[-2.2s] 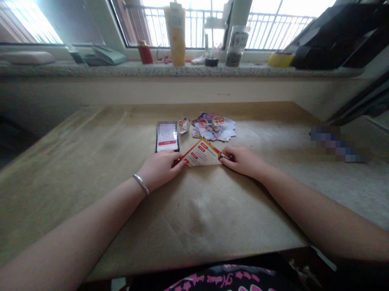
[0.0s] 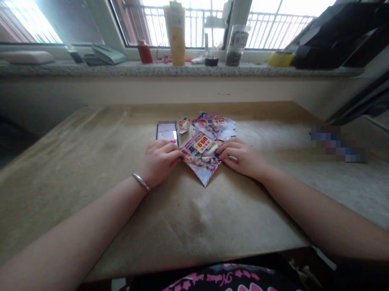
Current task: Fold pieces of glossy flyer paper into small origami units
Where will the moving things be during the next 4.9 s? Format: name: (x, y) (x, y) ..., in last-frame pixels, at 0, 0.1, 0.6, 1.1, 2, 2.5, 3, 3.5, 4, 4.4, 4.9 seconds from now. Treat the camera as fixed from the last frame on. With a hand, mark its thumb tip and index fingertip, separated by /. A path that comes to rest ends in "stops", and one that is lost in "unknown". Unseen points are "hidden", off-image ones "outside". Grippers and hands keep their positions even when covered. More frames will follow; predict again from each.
left hand: (180, 157)/(184, 158) (181, 159)/(187, 160) (189, 172)/(198, 171) (191, 177)/(200, 171) (195, 178)/(195, 174) (190, 166)/(189, 169) (189, 163)/(186, 165) (188, 160)/(185, 163) (188, 162)/(187, 166) (192, 165)/(187, 168) (193, 166)/(186, 168)
right hand: (224, 158)/(222, 162) (223, 160)/(221, 164) (221, 165)/(214, 166) (216, 166)/(212, 169) (213, 166)/(210, 167) (215, 165)/(208, 162) (213, 165)/(205, 165) stops

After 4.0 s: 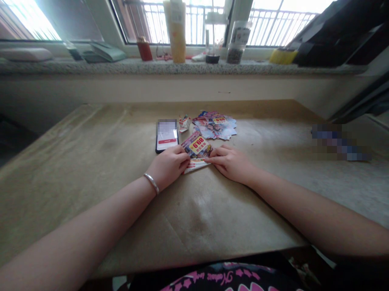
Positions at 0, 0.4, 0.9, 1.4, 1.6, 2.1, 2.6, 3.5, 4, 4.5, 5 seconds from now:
left hand: (189, 160)/(188, 164) (192, 163)/(187, 166) (193, 165)/(187, 166) (196, 167)/(193, 164) (195, 170)/(192, 165) (197, 171)/(199, 162) (200, 172)/(204, 163) (203, 180)/(206, 164) stops
right hand: (212, 162)/(204, 163) (213, 162)/(204, 163) (213, 162)/(204, 162) (215, 162)/(210, 162) (214, 162)/(210, 163) (219, 160)/(214, 162) (221, 160)/(216, 163) (218, 164)/(211, 166) (222, 162)/(213, 165) (228, 162)/(220, 164) (234, 158)/(226, 162)

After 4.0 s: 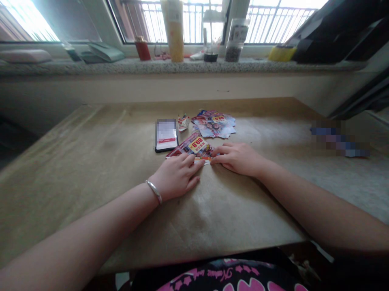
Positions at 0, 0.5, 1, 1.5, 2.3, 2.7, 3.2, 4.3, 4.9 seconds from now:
left hand: (200, 178)/(204, 163) (200, 179)/(203, 163) (200, 179)/(204, 164) (200, 179)/(203, 164) (199, 178)/(204, 163) (196, 177)/(206, 166) (194, 176)/(205, 166) (182, 172)/(195, 172) (179, 169)/(190, 176)
right hand: (219, 161)/(211, 164) (225, 160)/(218, 163) (232, 157)/(223, 161) (235, 157)/(226, 162) (223, 162)/(214, 163) (220, 165)/(210, 165) stops

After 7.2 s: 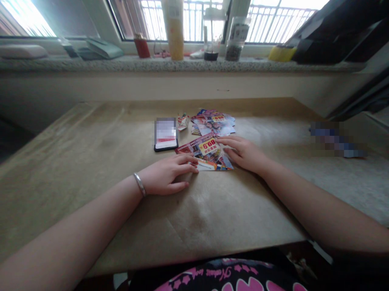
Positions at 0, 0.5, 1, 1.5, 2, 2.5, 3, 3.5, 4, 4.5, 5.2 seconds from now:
glossy flyer paper square: (206, 154) (212, 158) (211, 163) (210, 165) (209, 146) (211, 150) (214, 151) (217, 153) (217, 153) (220, 154) (221, 151)
left hand: (188, 184)/(199, 175) (189, 183)/(200, 176) (188, 171)/(194, 168) (189, 168)/(197, 155) (190, 169)/(198, 155) (192, 172)/(199, 159) (193, 182)/(202, 162) (194, 187)/(204, 163) (195, 184)/(203, 162) (194, 187)/(204, 164) (196, 186)/(206, 165)
right hand: (227, 150)/(214, 142) (223, 152)/(214, 144) (231, 149)/(223, 151) (223, 152)/(218, 154) (222, 150)/(218, 140) (219, 161)/(219, 162) (224, 162)/(225, 165) (223, 154)/(224, 157) (222, 153)/(223, 154) (225, 153)/(226, 155) (208, 159)/(211, 161)

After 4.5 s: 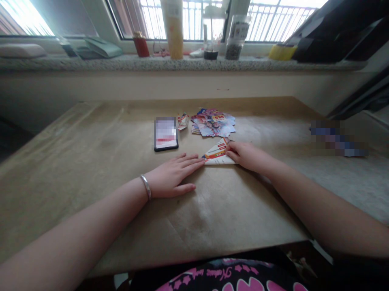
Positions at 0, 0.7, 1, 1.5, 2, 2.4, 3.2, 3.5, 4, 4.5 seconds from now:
left hand: (196, 187)/(205, 164) (197, 186)/(207, 165) (196, 182)/(206, 165) (196, 179)/(204, 165) (196, 178)/(205, 166) (195, 174)/(203, 167) (195, 175)/(205, 167) (193, 173)/(201, 168) (187, 174)/(200, 169) (185, 175)/(197, 170)
right hand: (226, 152)/(227, 155) (209, 158)/(212, 161) (211, 157)/(214, 159) (210, 158)/(213, 159) (207, 158)/(211, 159) stops

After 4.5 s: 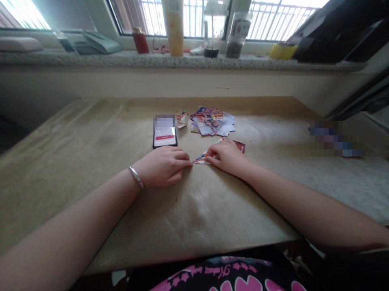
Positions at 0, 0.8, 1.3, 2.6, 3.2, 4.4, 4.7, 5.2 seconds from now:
glossy flyer paper square: (219, 150) (219, 150) (218, 150) (209, 147) (210, 148) stops
left hand: (181, 172)/(194, 168) (192, 175)/(201, 166) (191, 174)/(200, 164) (193, 177)/(204, 166) (192, 175)/(201, 170) (186, 176)/(193, 177) stops
right hand: (205, 159)/(209, 159) (206, 158)/(207, 156) (207, 162)/(199, 165) (213, 162)/(208, 164) (218, 159)/(211, 164) (230, 154)/(224, 159) (236, 152)/(226, 158) (241, 148)/(231, 155)

